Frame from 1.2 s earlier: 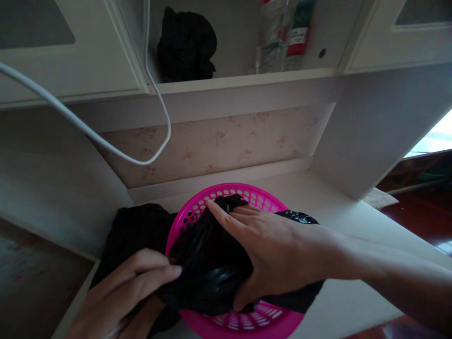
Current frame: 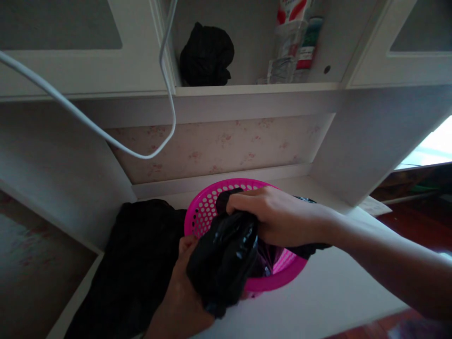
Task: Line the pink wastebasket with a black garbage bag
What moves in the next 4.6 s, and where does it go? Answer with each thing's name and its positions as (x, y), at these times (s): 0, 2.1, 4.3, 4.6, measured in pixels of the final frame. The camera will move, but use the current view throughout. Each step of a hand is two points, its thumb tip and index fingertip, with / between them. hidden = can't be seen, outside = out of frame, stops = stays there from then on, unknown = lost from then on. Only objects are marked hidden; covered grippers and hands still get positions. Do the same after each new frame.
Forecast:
pink plastic wastebasket: (244, 240) (229, 211) (236, 190) (236, 190)
glossy crumpled black garbage bag: (227, 256) (232, 217) (297, 220) (276, 288)
left hand: (234, 279)/(223, 265) (248, 247)/(237, 250) (179, 225)/(184, 206) (217, 263)/(208, 227)
right hand: (254, 222)/(237, 224) (247, 209)/(230, 200) (300, 174)/(289, 176) (288, 261)/(279, 259)

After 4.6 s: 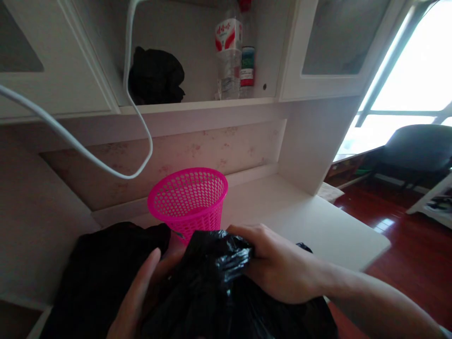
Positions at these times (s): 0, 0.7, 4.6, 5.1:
glossy crumpled black garbage bag: (226, 292) (228, 267) (217, 265) (224, 279)
left hand: (172, 282)/(166, 245) (175, 256)/(178, 247) (130, 241)/(134, 236) (161, 288)/(169, 266)
right hand: (239, 262)/(229, 262) (225, 238)/(211, 235) (281, 205)/(276, 213) (256, 239)/(235, 227)

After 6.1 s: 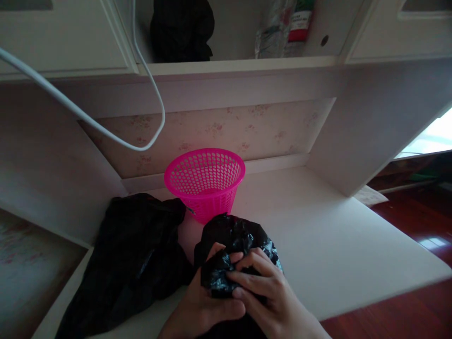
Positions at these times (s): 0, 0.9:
glossy crumpled black garbage bag: (234, 264) (244, 272)
left hand: (235, 315)/(234, 256) (252, 335)/(272, 323)
right hand: (234, 292)/(219, 281) (248, 259)/(243, 258)

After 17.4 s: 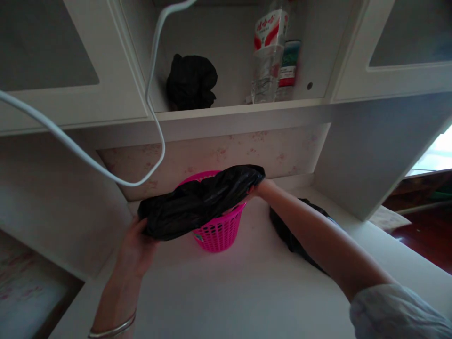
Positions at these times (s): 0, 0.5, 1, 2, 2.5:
smooth black garbage bag: (201, 202) (201, 209) (207, 206) (211, 218) (216, 236)
left hand: (152, 216)/(151, 205) (168, 221)/(167, 199) (160, 214)/(166, 205) (170, 204)/(171, 203) (176, 217)/(181, 218)

